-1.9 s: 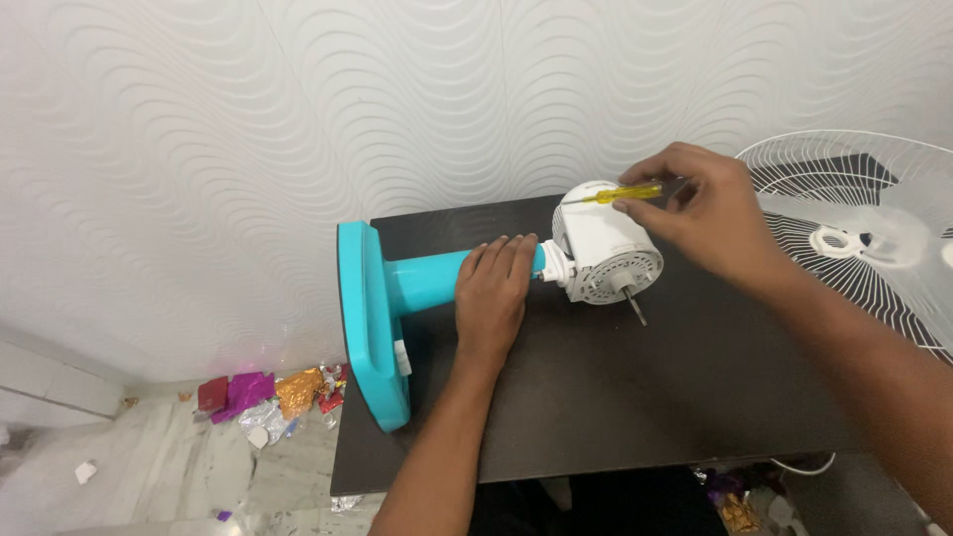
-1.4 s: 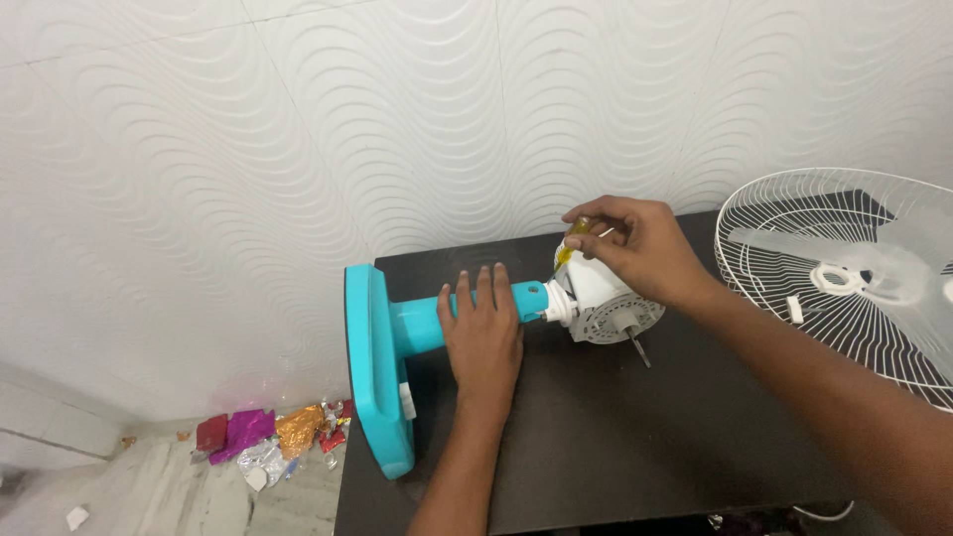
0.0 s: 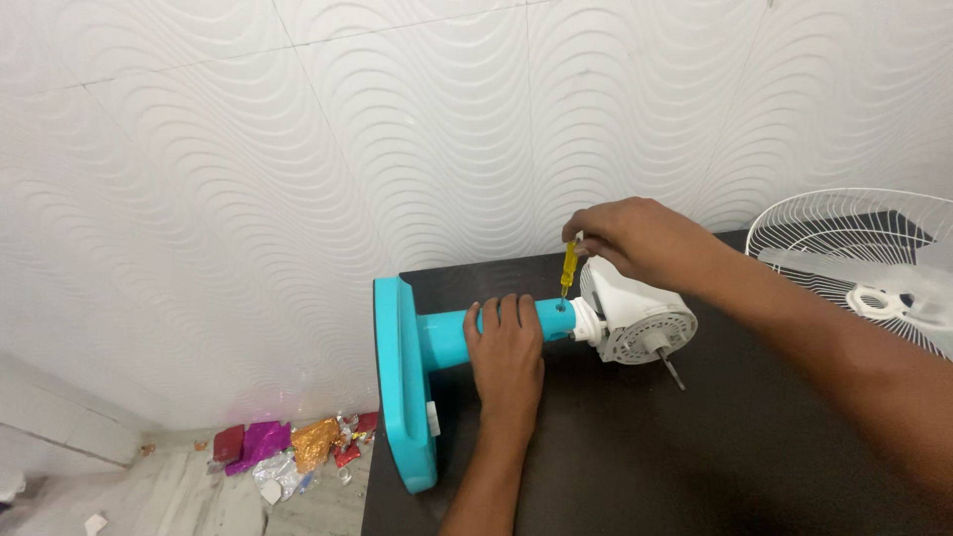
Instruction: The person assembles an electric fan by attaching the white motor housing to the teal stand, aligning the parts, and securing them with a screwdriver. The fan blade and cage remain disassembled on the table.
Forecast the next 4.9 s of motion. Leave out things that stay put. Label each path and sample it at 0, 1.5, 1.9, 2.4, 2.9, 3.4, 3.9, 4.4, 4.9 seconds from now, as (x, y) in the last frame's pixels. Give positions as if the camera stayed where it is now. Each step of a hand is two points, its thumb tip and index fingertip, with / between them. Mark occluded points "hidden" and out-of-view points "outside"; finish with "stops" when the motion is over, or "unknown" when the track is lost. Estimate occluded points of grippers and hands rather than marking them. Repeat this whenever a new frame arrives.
left hand: (519, 334)/(523, 299) (591, 282)/(575, 259) (586, 287)/(570, 264) (574, 278)/(572, 262) (574, 280)/(569, 261) (583, 279)/(567, 262) (581, 279)/(569, 253) (587, 288)/(569, 266) (569, 275)/(573, 252)
right hand: (574, 250)/(572, 238) (562, 264)/(586, 245) (563, 266)/(588, 252) (571, 252)/(572, 241) (565, 261)/(568, 236) (558, 257)/(595, 260) (580, 245)/(574, 240) (560, 249)/(608, 247) (567, 251)/(567, 238)

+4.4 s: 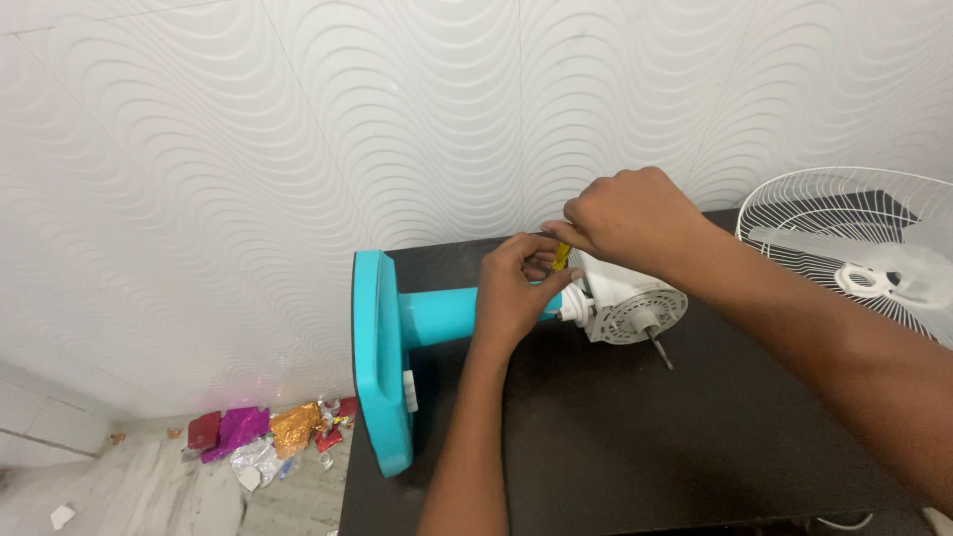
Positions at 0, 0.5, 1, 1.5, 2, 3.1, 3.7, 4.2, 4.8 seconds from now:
yellow screwdriver: (560, 259) (553, 247) (561, 251) (552, 257) (558, 247) (550, 254) (549, 243) (559, 251) (554, 244)
left hand: (579, 273)/(561, 251) (561, 260)/(564, 235) (572, 262)/(558, 240) (573, 261)/(563, 235) (564, 257)/(556, 235) (567, 262)/(558, 229) (557, 255)/(557, 231) (571, 265)/(559, 244) (562, 258)/(556, 241)
right hand: (551, 232)/(601, 230) (559, 234)/(559, 221) (551, 236)/(601, 234) (555, 232)/(575, 221) (554, 235)/(557, 209) (546, 232)/(575, 221) (556, 229)/(554, 216) (552, 225)/(598, 225) (558, 234)/(560, 221)

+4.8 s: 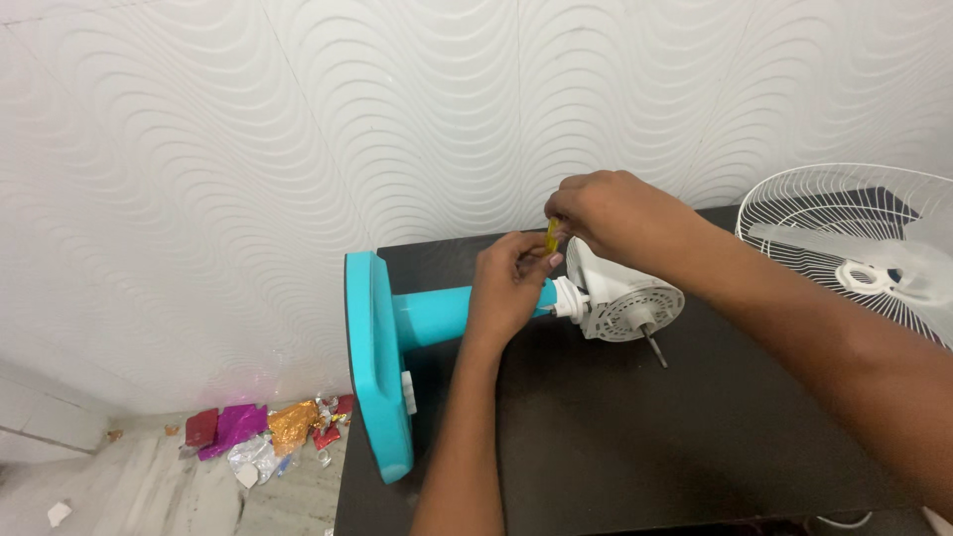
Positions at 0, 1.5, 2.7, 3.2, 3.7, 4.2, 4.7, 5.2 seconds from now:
yellow screwdriver: (552, 243) (553, 250) (558, 260) (555, 286) (564, 281) (565, 274) (562, 285) (555, 286)
teal fan stand with white motor housing: (453, 313) (453, 313) (447, 324) (446, 330) stops
left hand: (560, 257)/(554, 239) (561, 258)/(556, 240) (544, 350)/(515, 302) (509, 313)/(515, 306) stops
right hand: (556, 233)/(558, 219) (536, 239)/(556, 221) (566, 267)/(561, 249) (556, 286)/(578, 265) (571, 287)/(582, 265) (567, 284)/(565, 261) (563, 284)/(594, 262) (560, 289)/(564, 268)

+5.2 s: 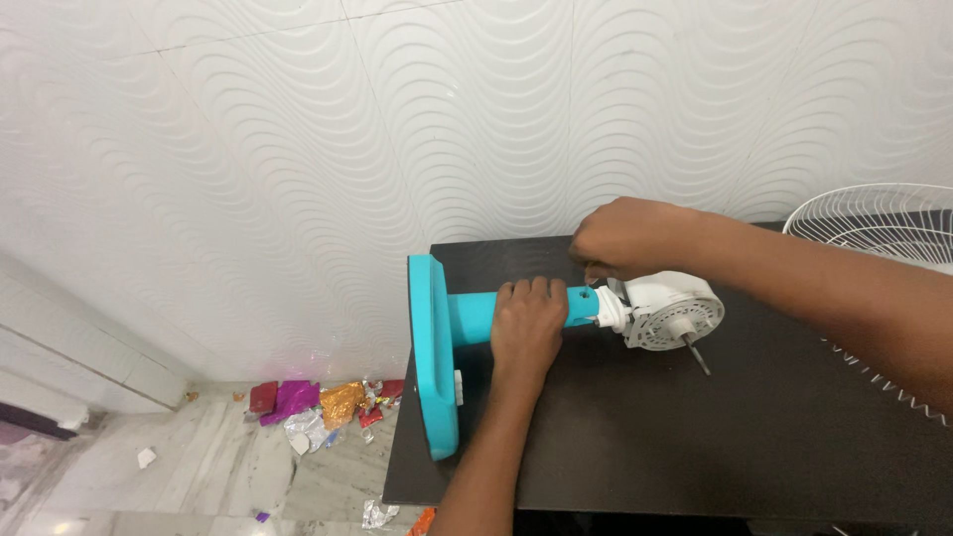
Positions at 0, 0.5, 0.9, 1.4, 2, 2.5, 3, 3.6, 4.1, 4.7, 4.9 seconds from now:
yellow screwdriver: (591, 280) (602, 277) (594, 284) (597, 276) (603, 277) (599, 274) (595, 289) (600, 281) (619, 295) (715, 356) (720, 365)
left hand: (546, 308)/(552, 300) (548, 307)/(553, 300) (549, 306)/(552, 298) (547, 304)/(550, 300) (549, 306)/(552, 300) (548, 305)/(553, 298) (550, 307)/(554, 300) (558, 303)/(557, 284) (561, 307)/(565, 285) (568, 319)/(575, 292) (572, 319)/(577, 291)
right hand: (596, 283)/(601, 265) (614, 294)/(598, 272) (596, 287)/(610, 271) (603, 290)/(602, 273) (617, 289)/(608, 275) (601, 291)/(594, 264) (600, 293)/(615, 269) (607, 292)/(623, 271) (623, 285)/(653, 300) (693, 356)/(703, 332) (691, 367)/(700, 346)

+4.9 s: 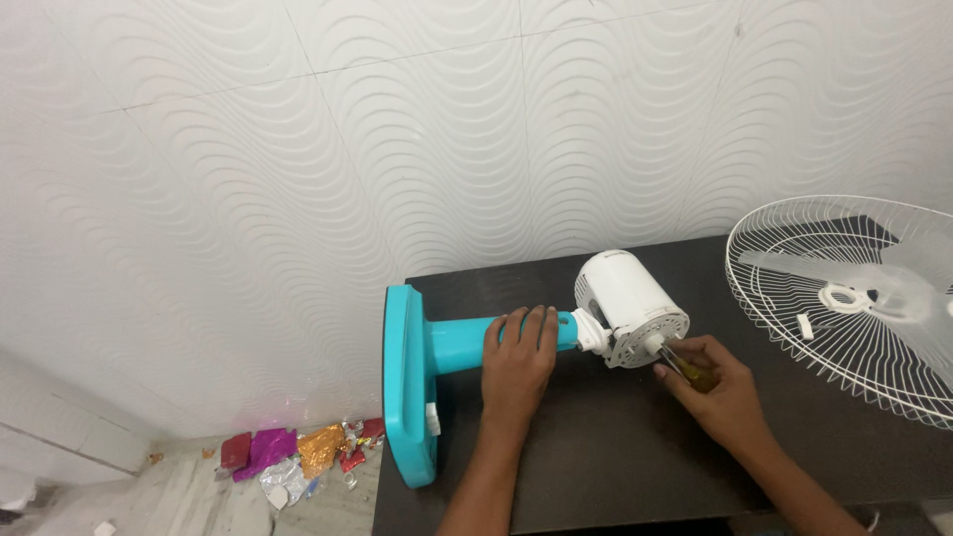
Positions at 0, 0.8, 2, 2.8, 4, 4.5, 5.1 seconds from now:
yellow screwdriver: (686, 369) (684, 372) (717, 386) (673, 336) (690, 278) (678, 319) (667, 337)
teal fan stand with white motor housing: (478, 341) (482, 339) (479, 339) (476, 330) (528, 355) (599, 370) (653, 377)
left hand: (547, 336)/(550, 309) (551, 338)/(555, 310) (538, 341)/(548, 306) (533, 328)/(533, 296) (418, 311)/(446, 332) (517, 373)/(505, 396) (633, 272)/(602, 235)
right hand: (660, 373)/(667, 353) (661, 383)/(658, 371) (693, 405)/(698, 336) (646, 346)/(652, 279) (674, 325)/(660, 256) (648, 328)/(684, 349) (644, 360)/(678, 373)

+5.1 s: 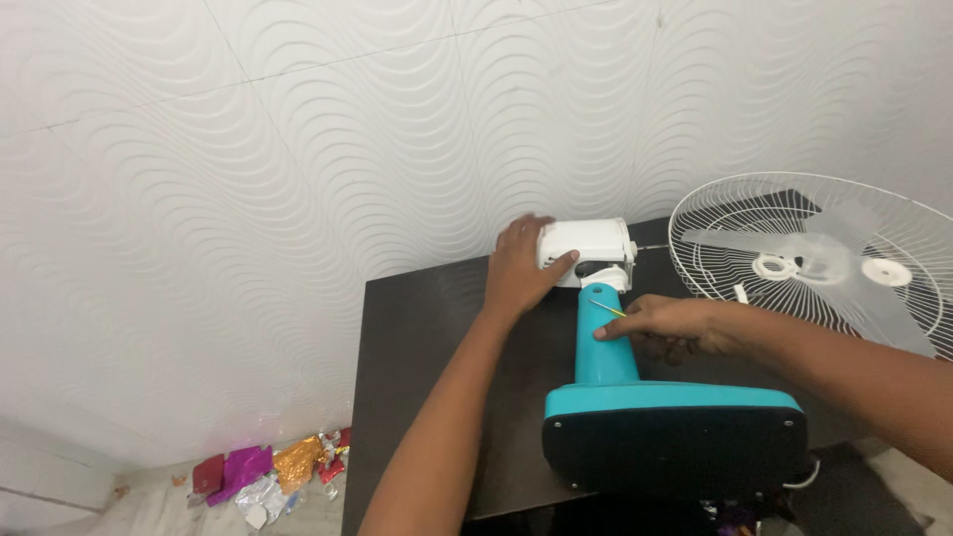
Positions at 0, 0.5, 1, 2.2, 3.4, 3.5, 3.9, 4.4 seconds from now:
yellow screwdriver: (614, 311) (608, 318) (583, 379) (534, 286) (547, 279) (545, 280) (553, 284) (682, 292)
teal fan stand with white motor housing: (605, 350) (610, 361) (617, 438) (587, 294) (568, 263) (562, 264) (561, 260) (567, 258)
left hand: (577, 253)/(547, 222) (562, 288)/(529, 242) (507, 348)/(466, 299) (467, 328)/(400, 297) (475, 334)/(413, 292) stops
right hand: (595, 335)/(628, 344) (603, 344)/(617, 340) (590, 423)/(583, 390) (571, 311)/(531, 278) (548, 295)/(532, 254) (549, 294)/(530, 255) (552, 293)/(535, 249) (660, 296)/(651, 265)

